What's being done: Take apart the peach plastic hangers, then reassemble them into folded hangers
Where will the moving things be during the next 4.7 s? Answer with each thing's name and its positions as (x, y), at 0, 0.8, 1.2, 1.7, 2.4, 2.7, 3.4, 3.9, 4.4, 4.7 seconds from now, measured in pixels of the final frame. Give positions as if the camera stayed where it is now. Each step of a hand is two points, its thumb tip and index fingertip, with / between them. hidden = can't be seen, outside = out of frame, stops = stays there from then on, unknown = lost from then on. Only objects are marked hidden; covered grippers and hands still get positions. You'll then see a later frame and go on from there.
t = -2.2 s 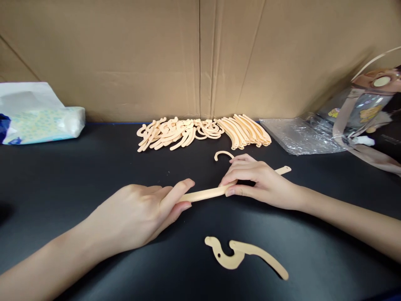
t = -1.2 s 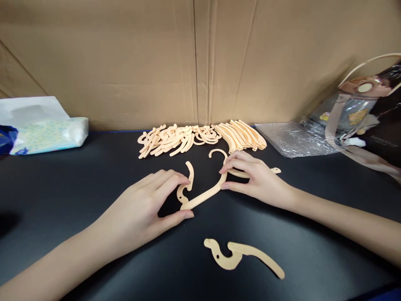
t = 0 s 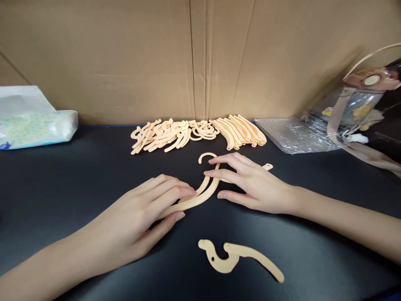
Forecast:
peach folding plastic hanger: (210, 189) (211, 195) (195, 217) (192, 215) (139, 221) (166, 221) (139, 202) (137, 203) (145, 201) (143, 205)
peach S-shaped hanger clip: (234, 256) (234, 256) (234, 256) (234, 256) (232, 225) (235, 204) (224, 196) (231, 201) (225, 212) (227, 205)
left hand: (182, 214)/(196, 202) (169, 188)/(182, 185) (174, 191)/(182, 175) (177, 204)/(186, 190) (158, 173)/(173, 172) (194, 215)/(191, 201) (205, 207)/(207, 207) (206, 212)/(217, 204) (209, 220)/(215, 218) (209, 219)/(218, 211)
right hand: (219, 195)/(204, 176) (217, 193)/(226, 182) (223, 220)/(206, 195) (233, 199)/(212, 197) (238, 228)/(241, 232) (226, 217)/(227, 205) (224, 205)/(223, 205) (227, 215)/(222, 216) (225, 224)/(222, 230) (229, 215)/(224, 220)

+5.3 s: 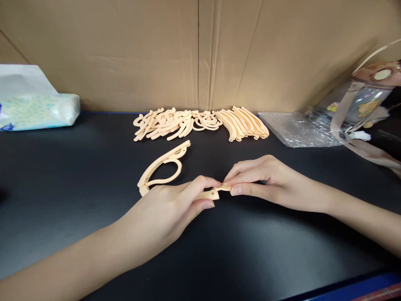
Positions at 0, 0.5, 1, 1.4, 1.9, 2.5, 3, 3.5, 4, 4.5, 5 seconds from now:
peach folding plastic hanger: (143, 186) (146, 186) (143, 185) (143, 185) (144, 186) (144, 185) (145, 185) (147, 184) (177, 205) (172, 199) (192, 197)
peach S-shaped hanger clip: (228, 187) (225, 197) (228, 191) (229, 195) (230, 196) (229, 197) (228, 197) (236, 200) (219, 195) (222, 198) (216, 196)
left hand: (208, 200)/(218, 191) (207, 202)/(213, 201) (207, 200)/(216, 192) (207, 202)/(217, 196) (206, 200)/(213, 195) (208, 198)/(213, 198) (210, 198)/(214, 200) (214, 206)/(215, 198) (186, 177)/(187, 151) (179, 165)/(185, 160) (173, 166)/(189, 165)
right hand: (231, 194)/(225, 203) (228, 204)/(221, 208) (232, 199)/(231, 206) (233, 203)/(228, 206) (235, 204)/(233, 210) (235, 204)/(232, 211) (232, 206)/(228, 212) (234, 209)/(229, 209) (239, 201)/(233, 213) (223, 241)/(207, 189) (236, 176)/(213, 171)

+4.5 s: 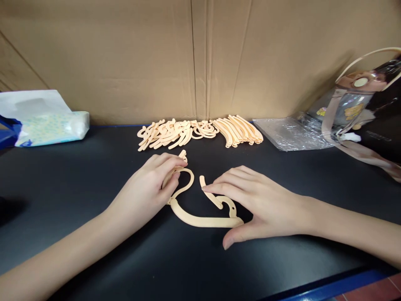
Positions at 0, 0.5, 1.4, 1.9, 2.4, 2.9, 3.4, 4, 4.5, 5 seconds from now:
peach folding plastic hanger: (174, 203) (192, 201) (227, 200) (203, 184) (156, 165) (155, 165) (142, 166) stops
peach S-shaped hanger clip: (219, 201) (214, 199) (205, 196) (182, 192) (163, 185) (143, 178) (124, 171) stops
left hand: (180, 172)/(186, 167) (174, 173)/(189, 171) (205, 210)/(212, 187) (193, 199)/(200, 173) (150, 173)/(153, 164) (147, 173)/(154, 157) (203, 213)/(215, 184) stops
right hand: (221, 240)/(206, 193) (232, 180)/(211, 176) (225, 178)/(219, 177) (225, 185)/(214, 183) (223, 191)/(216, 191) (222, 191)/(215, 190) (226, 168)/(218, 169) (182, 124)/(179, 121) (173, 115)/(176, 119) (177, 128)/(175, 127)

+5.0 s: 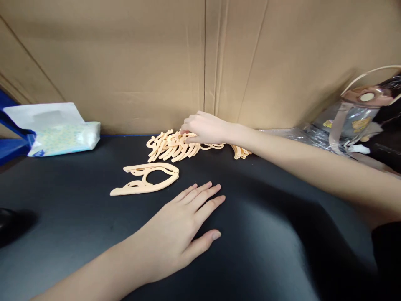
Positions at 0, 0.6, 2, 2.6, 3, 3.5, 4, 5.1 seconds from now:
peach S-shaped hanger clip: hidden hidden hidden (198, 135) (226, 183) (233, 205) stops
left hand: (216, 231)/(226, 200) (217, 233)/(225, 202) (215, 228)/(236, 220) (214, 229)/(234, 219) (211, 220)/(233, 204) (203, 227)/(233, 220) (202, 225)/(232, 218) (202, 224)/(232, 217)
right hand: (188, 138)/(185, 137) (186, 135)/(188, 136) (203, 136)/(201, 137) (198, 131)/(200, 132) (237, 167)/(238, 170) (223, 177)/(222, 178) (190, 163)/(191, 159) (212, 137)/(214, 141)

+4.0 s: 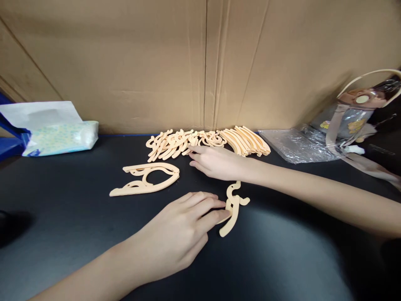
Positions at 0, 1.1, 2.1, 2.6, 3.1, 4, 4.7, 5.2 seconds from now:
peach S-shaped hanger clip: (229, 212) (229, 212) (229, 212) (229, 212) (229, 212) (236, 231) (232, 235) (232, 235)
peach S-shaped hanger clip: (234, 204) (234, 204) (234, 204) (234, 204) (234, 204) (239, 223) stops
peach plastic hanger hook: hidden (212, 138) (231, 202) (232, 213) (232, 213) (242, 240) (237, 246) (237, 246)
curved peach hanger arm: hidden hidden hidden hidden hidden (256, 160) (239, 193) (235, 193)
curved peach hanger arm: hidden hidden hidden hidden hidden (261, 157) (226, 177) (243, 156)
left hand: (204, 224)/(234, 217) (204, 223)/(234, 216) (205, 212)/(231, 201) (207, 214)/(232, 208) (207, 215)/(232, 209) (215, 233)/(246, 225) (207, 203)/(219, 192) (202, 190)/(211, 185)
right hand: (191, 163)/(191, 159) (212, 137)/(214, 141) (227, 213)/(234, 210) (257, 130)/(258, 126) (252, 136)/(253, 131) (248, 152)/(241, 138) (226, 178)/(223, 175) (241, 161)/(246, 156)

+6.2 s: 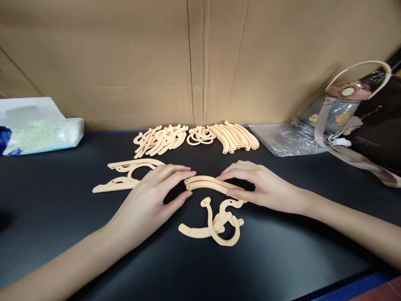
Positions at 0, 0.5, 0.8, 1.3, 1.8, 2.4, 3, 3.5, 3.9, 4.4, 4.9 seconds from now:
peach plastic hanger hook: (217, 238) (217, 238) (217, 238) (217, 238) (217, 238) (219, 204) (234, 167) (231, 171) (232, 173) (221, 183) (211, 181)
curved peach hanger arm: (213, 185) (210, 177) (209, 173) (212, 169) (214, 168) (214, 168) (213, 170) (208, 188) (205, 170) (193, 223) (166, 224)
curved peach hanger arm: (212, 179) (210, 172) (210, 169) (212, 165) stops
left hand: (190, 190)/(195, 175) (189, 180)/(190, 178) (189, 178)/(190, 176) (193, 184)/(195, 174) (196, 208)/(214, 199) (208, 210)/(214, 206) (193, 190)/(193, 178) (187, 183)/(190, 173) (179, 171)/(187, 170) (195, 175)/(201, 176) (203, 165)/(203, 169)
right hand: (226, 192)/(215, 185) (225, 181)/(221, 180) (224, 173)/(222, 174) (226, 167)/(225, 168) (241, 173)/(243, 186) (220, 214)/(217, 203) (238, 164)/(231, 166) (234, 172)/(228, 176) (237, 174)/(227, 178) (228, 184)/(221, 189) (219, 180)/(214, 184)

